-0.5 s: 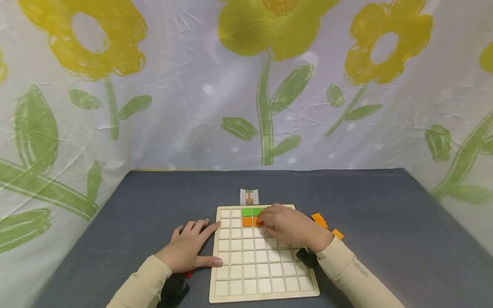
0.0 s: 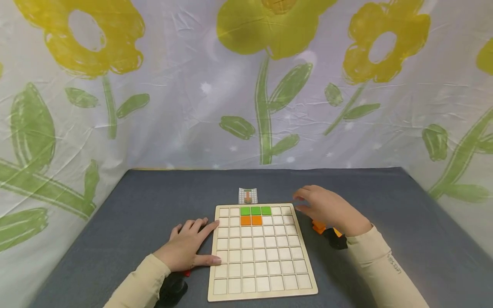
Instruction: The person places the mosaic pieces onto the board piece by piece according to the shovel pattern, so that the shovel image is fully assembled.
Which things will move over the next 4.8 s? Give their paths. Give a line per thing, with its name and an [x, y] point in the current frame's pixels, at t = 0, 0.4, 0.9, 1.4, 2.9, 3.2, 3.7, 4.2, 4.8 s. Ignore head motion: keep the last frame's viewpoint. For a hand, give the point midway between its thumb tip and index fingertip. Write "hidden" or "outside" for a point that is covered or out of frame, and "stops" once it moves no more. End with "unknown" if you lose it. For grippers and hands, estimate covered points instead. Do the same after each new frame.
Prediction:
orange square tile: [319, 221] [319, 221] [318, 221] [317, 220] [276, 216] [274, 219] [270, 221] stops
right hand: [289, 205] [307, 202] [306, 219] [308, 220] [273, 219] [268, 221] stops

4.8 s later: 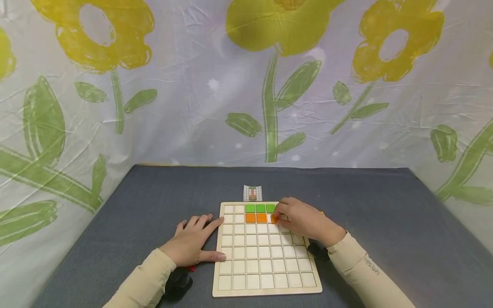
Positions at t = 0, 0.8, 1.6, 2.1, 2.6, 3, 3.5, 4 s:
orange square tile: [275, 219] [269, 225] [262, 228] stops
right hand: [271, 220] [265, 228] [258, 231] [256, 231] [259, 225] [251, 219] [246, 220] [245, 219]

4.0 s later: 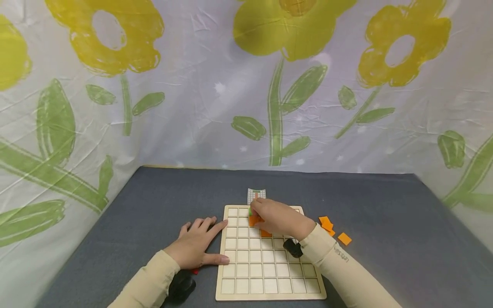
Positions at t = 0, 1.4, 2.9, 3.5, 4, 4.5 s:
orange square tile: [253, 221] [268, 242] stops
orange square tile: [327, 225] [327, 225] [327, 225] [327, 224] [325, 222] [298, 212]
right hand: [249, 222] [262, 236] [300, 209] [319, 224] [318, 225] [291, 217]

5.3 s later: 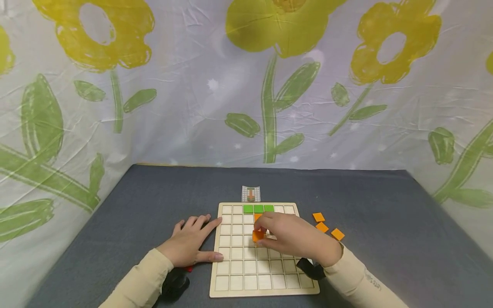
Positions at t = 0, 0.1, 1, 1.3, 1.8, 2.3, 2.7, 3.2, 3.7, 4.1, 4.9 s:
orange square tile: [258, 235] [255, 240] [249, 251] stops
orange square tile: [318, 217] [318, 217] [318, 217] [318, 217] [318, 217] [318, 217] [318, 217] [318, 216] [312, 212] [306, 210] [274, 234]
right hand: [252, 238] [250, 242] [244, 253] [244, 252] [247, 249] [297, 201] [310, 204] [307, 216] [302, 212] [296, 211] [267, 236]

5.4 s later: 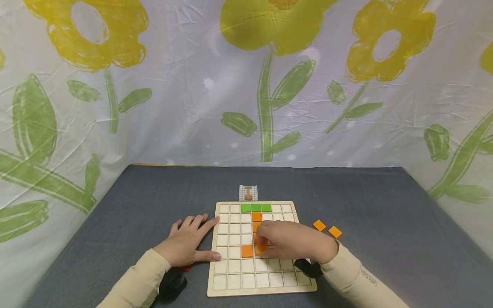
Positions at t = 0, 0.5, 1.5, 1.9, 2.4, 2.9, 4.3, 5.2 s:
orange square tile: [319, 225] [319, 225] [319, 225] [319, 225] [319, 226] [318, 225] [276, 237] [272, 248]
right hand: [256, 249] [255, 252] [284, 216] [304, 204] [309, 219] [311, 225] [272, 239] [266, 248]

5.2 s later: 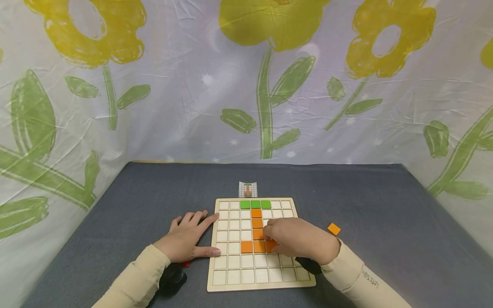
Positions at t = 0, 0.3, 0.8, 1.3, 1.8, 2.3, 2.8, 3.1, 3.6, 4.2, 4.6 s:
orange square tile: [334, 229] [334, 229] [333, 230] [333, 230] [332, 228] [322, 228] [293, 228] [279, 234] [264, 252] [260, 259] [260, 260]
right hand: [266, 244] [266, 244] [277, 230] [323, 226] [324, 227] [314, 228] [287, 228] [275, 234] [261, 255] [258, 261] [257, 261]

